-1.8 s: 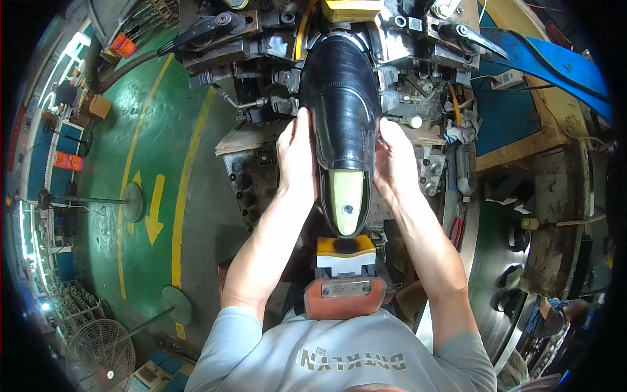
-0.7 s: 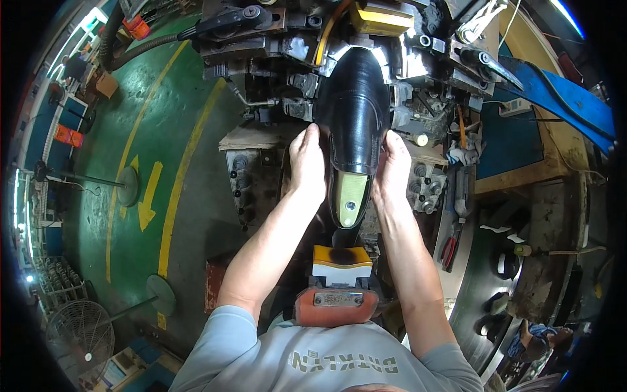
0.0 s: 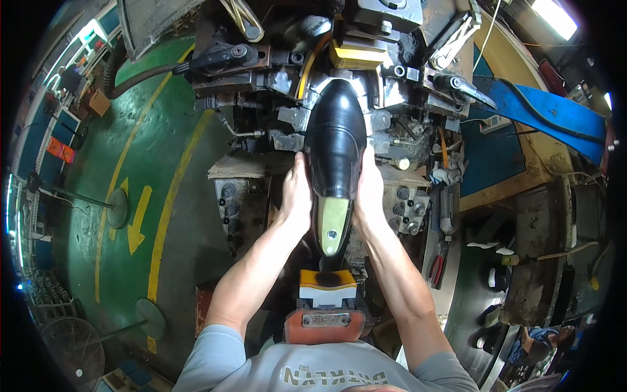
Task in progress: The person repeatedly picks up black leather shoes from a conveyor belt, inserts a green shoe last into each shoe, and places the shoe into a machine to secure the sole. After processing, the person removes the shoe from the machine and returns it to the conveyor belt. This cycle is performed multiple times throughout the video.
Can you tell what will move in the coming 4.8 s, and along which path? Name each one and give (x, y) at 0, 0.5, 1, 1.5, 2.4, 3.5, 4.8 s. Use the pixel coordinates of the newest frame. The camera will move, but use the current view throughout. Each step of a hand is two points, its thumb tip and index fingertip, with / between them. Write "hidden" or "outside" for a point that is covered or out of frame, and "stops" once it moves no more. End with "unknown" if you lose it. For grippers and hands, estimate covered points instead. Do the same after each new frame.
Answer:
black leather shoe on green last: (336, 162) (335, 179) (335, 179) (335, 179) (335, 179) (335, 179) hidden
black leather shoe on green last: hidden hidden (301, 248) (280, 266) (230, 305) (440, 361) outside
left hand: (298, 151)/(322, 154) (279, 183)/(299, 185) (276, 249)/(288, 253) (298, 280)/(294, 268) (225, 338)/(235, 296) (426, 366)/(425, 359) (444, 356)/(442, 351)
right hand: (372, 147)/(345, 146) (396, 201)/(389, 197) (406, 247)/(401, 245) (387, 267)/(383, 264) (378, 282)/(373, 277) (439, 372)/(434, 366) (481, 357)/(485, 357)

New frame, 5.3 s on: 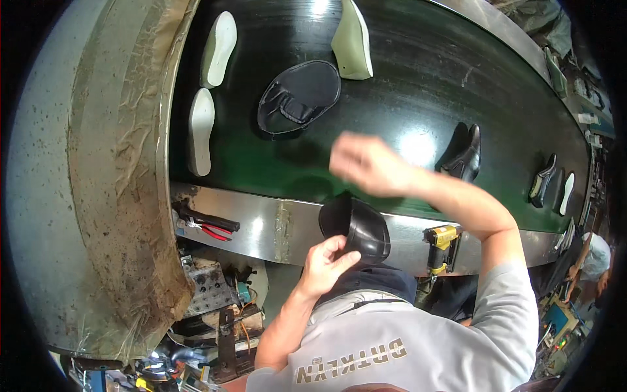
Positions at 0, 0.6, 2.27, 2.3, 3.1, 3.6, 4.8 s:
black leather shoe upper: (355, 228) (280, 285) (326, 288) (327, 284) (260, 351) outside (163, 372)
green shoe last: (352, 41) (373, 95) (323, 284) (324, 282) (311, 362) outside (184, 372)
left hand: (357, 258)/(355, 247) (277, 318)/(276, 298) (288, 277)/(292, 272) (289, 276)/(292, 272) (257, 322)/(268, 312) (202, 380)/(200, 372) (169, 367)/(166, 359)
right hand: (338, 166)/(340, 164) (376, 123)/(384, 119) (395, 187)/(382, 183) (393, 184)/(381, 179) (234, 272)/(238, 276) (155, 362)/(163, 360) (152, 355)/(156, 355)

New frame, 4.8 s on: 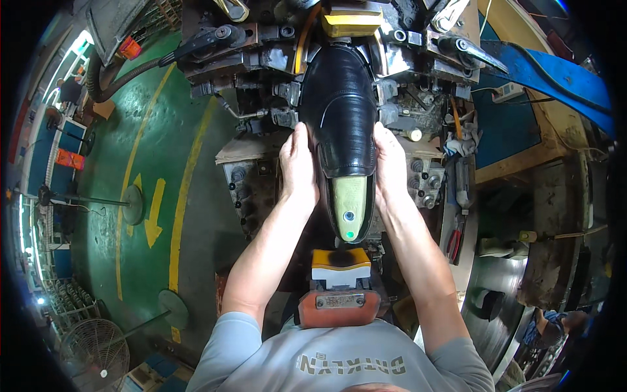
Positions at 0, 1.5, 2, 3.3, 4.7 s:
black leather shoe on green last: hidden hidden hidden (302, 239) (451, 321)
black leather shoe upper: (340, 132) (342, 134) (343, 151) stops
left hand: (298, 124)/(317, 124) (303, 130)/(325, 129) (302, 157)/(322, 152) (329, 258)/(322, 247) (420, 334)/(426, 288)
right hand: (380, 124)/(368, 127) (384, 124)/(354, 122) (377, 166)/(354, 163) (370, 296)/(366, 293) (420, 358)/(446, 319)

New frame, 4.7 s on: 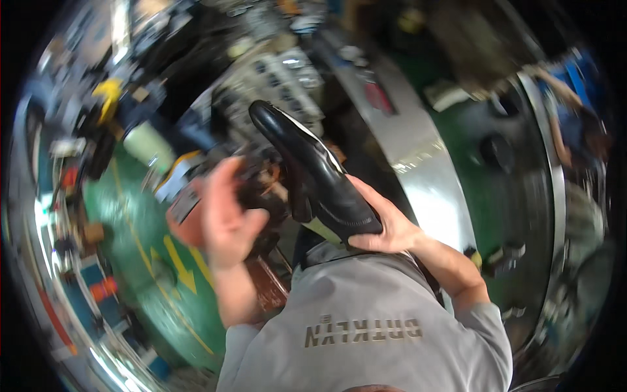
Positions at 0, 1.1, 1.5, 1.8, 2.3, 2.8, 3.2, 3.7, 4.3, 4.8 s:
black leather shoe on green last: (313, 174) (506, 239) stops
black leather shoe upper: (132, 122) (129, 118) (135, 122) (139, 136) (170, 189) (410, 167) (485, 209) (511, 211) stops
green shoe last: (150, 147) (148, 153) (155, 147) (156, 163) (200, 179) (377, 206) (472, 204) (503, 203) stops
black leather shoe upper: (497, 153) (497, 153) (497, 153) (497, 153) (497, 153) (497, 153) (497, 153) (497, 153) (456, 183) (444, 175)
green shoe last: (446, 95) (446, 95) (446, 95) (446, 95) (446, 95) (446, 95) (446, 95) (446, 95) (446, 95) (446, 113)
left hand: (261, 211)/(229, 161) (155, 134)/(135, 138) (163, 131)/(131, 139) (156, 145)/(145, 145) (173, 230)/(215, 158) (373, 190)/(382, 184) (407, 217)/(408, 208) (431, 207)/(429, 201) (473, 184)/(472, 161) (451, 186)/(448, 176)
right hand: (353, 242)/(348, 176) (477, 214)/(480, 210) (401, 206)/(400, 199) (403, 210)/(401, 203) (389, 193)/(385, 183) (395, 216)/(403, 178) (479, 213)/(470, 210) (474, 193)/(469, 190) (478, 166)/(480, 170) (468, 99)/(479, 111)

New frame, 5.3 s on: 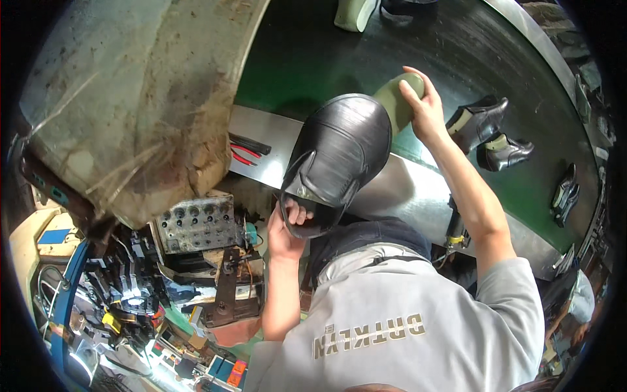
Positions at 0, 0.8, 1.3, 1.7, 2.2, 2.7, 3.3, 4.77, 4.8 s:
black leather shoe upper: (336, 159) (373, 155) (372, 153) (343, 225) (229, 290) (177, 320) (147, 307) (148, 300) (147, 301)
green shoe last: (397, 101) (329, 208) (346, 202) (341, 302) (255, 347) (206, 352) (168, 325) (168, 317) (168, 317)
left hand: (278, 203)/(289, 206) (304, 193)/(316, 185) (302, 202)/(313, 190) (303, 244)/(321, 232) (209, 303)/(222, 307) (175, 335)/(177, 331) (149, 315)/(150, 312) (153, 305)/(152, 296) (153, 306)/(152, 295)
right hand: (403, 83)/(405, 69) (442, 115)/(417, 118) (406, 98)/(396, 96) (328, 163)/(322, 160) (175, 259)/(183, 261) (157, 303)/(160, 304) (139, 291)/(142, 292) (141, 282)/(143, 281) (140, 283)/(143, 281)

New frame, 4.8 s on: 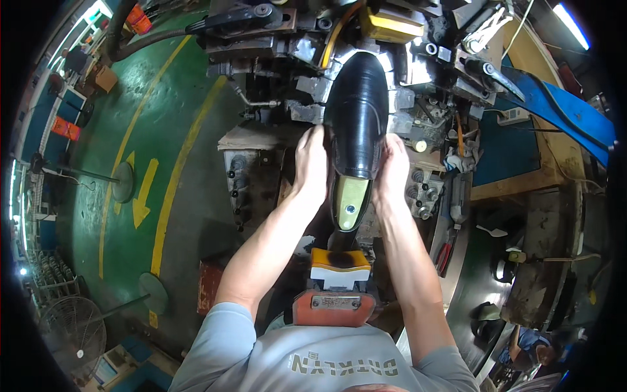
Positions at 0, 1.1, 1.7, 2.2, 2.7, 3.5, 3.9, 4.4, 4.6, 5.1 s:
black leather shoe upper: (356, 132) (358, 146) (358, 146) (358, 146) (358, 146) (358, 146) hidden hidden hidden hidden
black leather shoe upper: (509, 346) (509, 346) (509, 346) (509, 346) (509, 346) (509, 346) (509, 346) (507, 359) (513, 366) (486, 358)
left hand: (316, 122)/(336, 127) (287, 187)/(306, 194) (295, 217)/(308, 224) (285, 248)/(293, 249) (295, 288)/(298, 284) (401, 319)/(394, 323) (425, 339)/(420, 339) (440, 340)/(435, 340) (454, 345)/(452, 343) (458, 358)/(454, 355)
right hand: (390, 133)/(380, 131) (413, 227)/(416, 227) (392, 222)/(383, 220) (389, 240)/(380, 238) (363, 275)/(358, 277) (405, 334)/(400, 334) (450, 345)/(443, 347) (478, 347)/(480, 347) (478, 344)/(474, 346) (481, 327)/(474, 334)

